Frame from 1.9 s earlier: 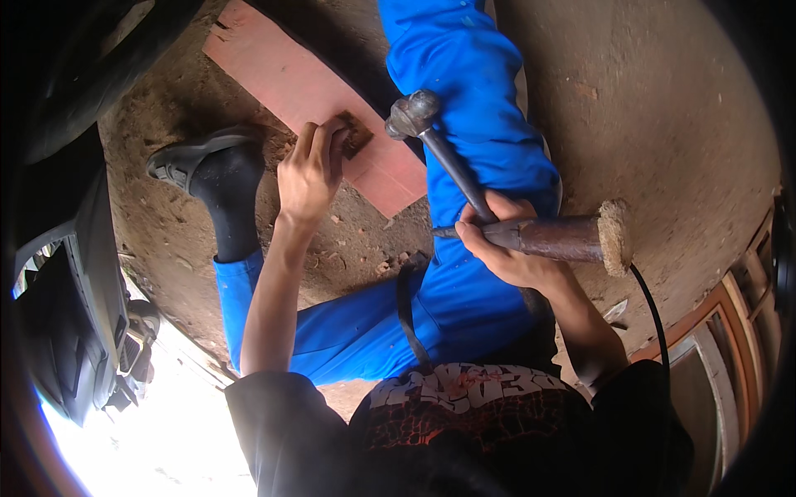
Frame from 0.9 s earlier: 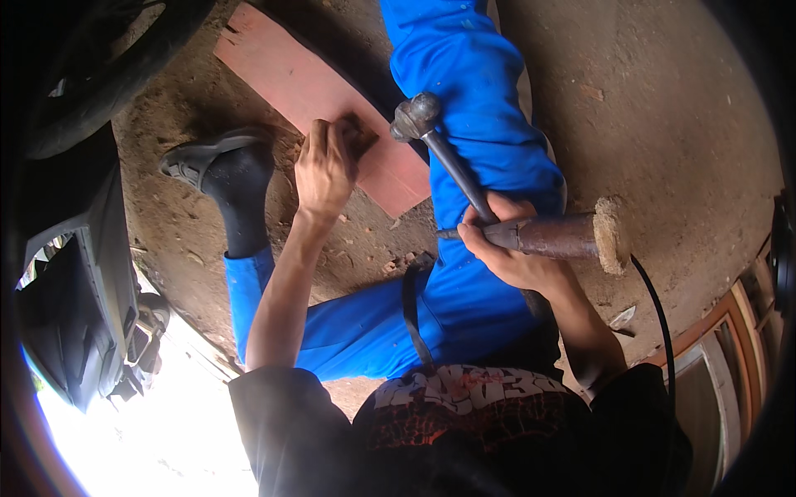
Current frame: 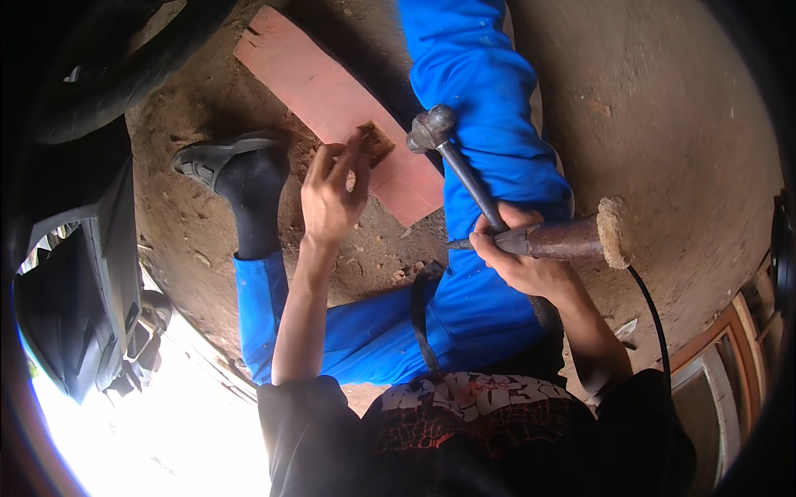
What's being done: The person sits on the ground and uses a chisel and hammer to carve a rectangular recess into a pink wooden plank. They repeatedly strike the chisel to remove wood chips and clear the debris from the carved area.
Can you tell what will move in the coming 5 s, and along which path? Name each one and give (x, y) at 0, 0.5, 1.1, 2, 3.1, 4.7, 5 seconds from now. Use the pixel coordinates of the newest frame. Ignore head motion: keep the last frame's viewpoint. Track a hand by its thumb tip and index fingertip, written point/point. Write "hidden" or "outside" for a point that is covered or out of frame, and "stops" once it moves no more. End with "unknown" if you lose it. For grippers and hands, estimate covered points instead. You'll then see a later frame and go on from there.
wooden-handled chisel: (545, 240) (570, 226) (193, 136) (273, 92) (366, 72) (406, 34) (398, 37)
ball-peen hammer with black grip: (490, 212) (498, 190) (488, 196) (488, 187) hidden hidden hidden
left hand: (359, 160)/(359, 133) (512, 248)/(505, 170) (161, 59)/(189, 96) (289, 44)/(282, 49) (407, 18)/outside outside outside
right hand: (482, 239)/(486, 236) (492, 241)/(486, 222) (460, 198)/(479, 211) (474, 177)/(480, 202) unknown

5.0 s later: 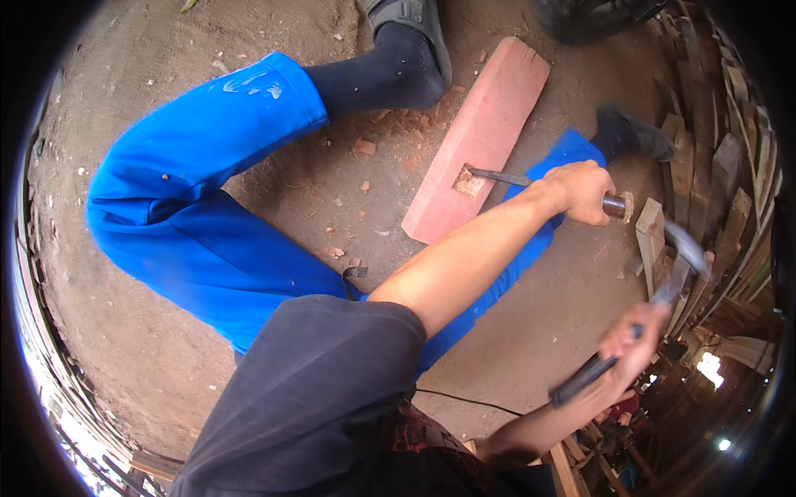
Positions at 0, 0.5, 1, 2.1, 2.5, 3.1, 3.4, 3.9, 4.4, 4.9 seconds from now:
wooden-handled chisel: (555, 190) (549, 180) (554, 181) (555, 170) (573, 167) (561, 170) (554, 161) (564, 169) (556, 174) (593, 197)
ball-peen hammer with black grip: (643, 326) (621, 305) (631, 323) (642, 295) (618, 293) (604, 327) (587, 293) (601, 318) (512, 304) (504, 286)
left hand: (601, 216)/(601, 205) (597, 202)/(596, 190) (598, 206)/(599, 194) (588, 193)/(583, 177) (586, 181)/(574, 176) (585, 165)/(573, 161) (577, 153)/(566, 149) (584, 157)/(575, 157) (585, 160)/(578, 157) (661, 175)/(676, 169)
right hand: (672, 321)/(649, 328) (655, 293)/(633, 309) (653, 297)/(635, 311) (670, 283)/(642, 285) (677, 277)/(653, 283) (646, 269)/(624, 290) (642, 241)/(621, 261) (640, 255)/(615, 276) (534, 287)/(504, 302) (510, 278)/(487, 297)

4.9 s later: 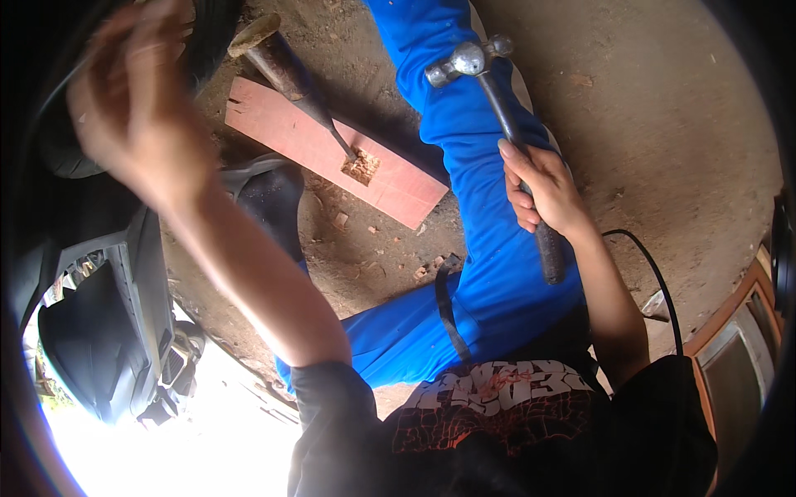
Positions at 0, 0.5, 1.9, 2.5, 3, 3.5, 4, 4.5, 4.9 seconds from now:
wooden-handled chisel: (296, 89) (314, 74) (264, 120) (265, 147) (258, 135) (262, 141) (220, 167) (221, 162) (251, 167)
left hand: (184, 31)/(165, 12) outside/(277, 14) (210, 51)/(217, 69) (172, 75)/(207, 87) (177, 85)/(205, 91) (176, 55)/(205, 71) (149, 103)/(200, 114) (208, 62)/(210, 79) (227, 78)/(232, 82)
right hand: (507, 143)/(524, 183) (512, 137)/(523, 179) (504, 138)/(515, 171) (510, 140)/(527, 172) (512, 142)/(525, 173) (512, 141)/(527, 175) (511, 142)/(529, 173) (515, 134)/(532, 170) (510, 116)/(531, 157)

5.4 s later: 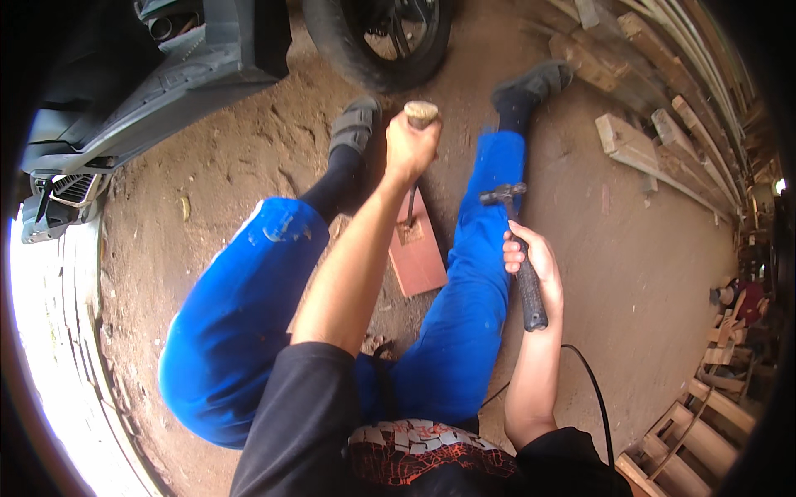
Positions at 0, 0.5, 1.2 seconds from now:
ball-peen hammer with black grip: (519, 248) (655, 61) (558, 95)
right hand: (517, 220)/(513, 235) (643, 14)/(629, 46) (551, 41)/(547, 87)

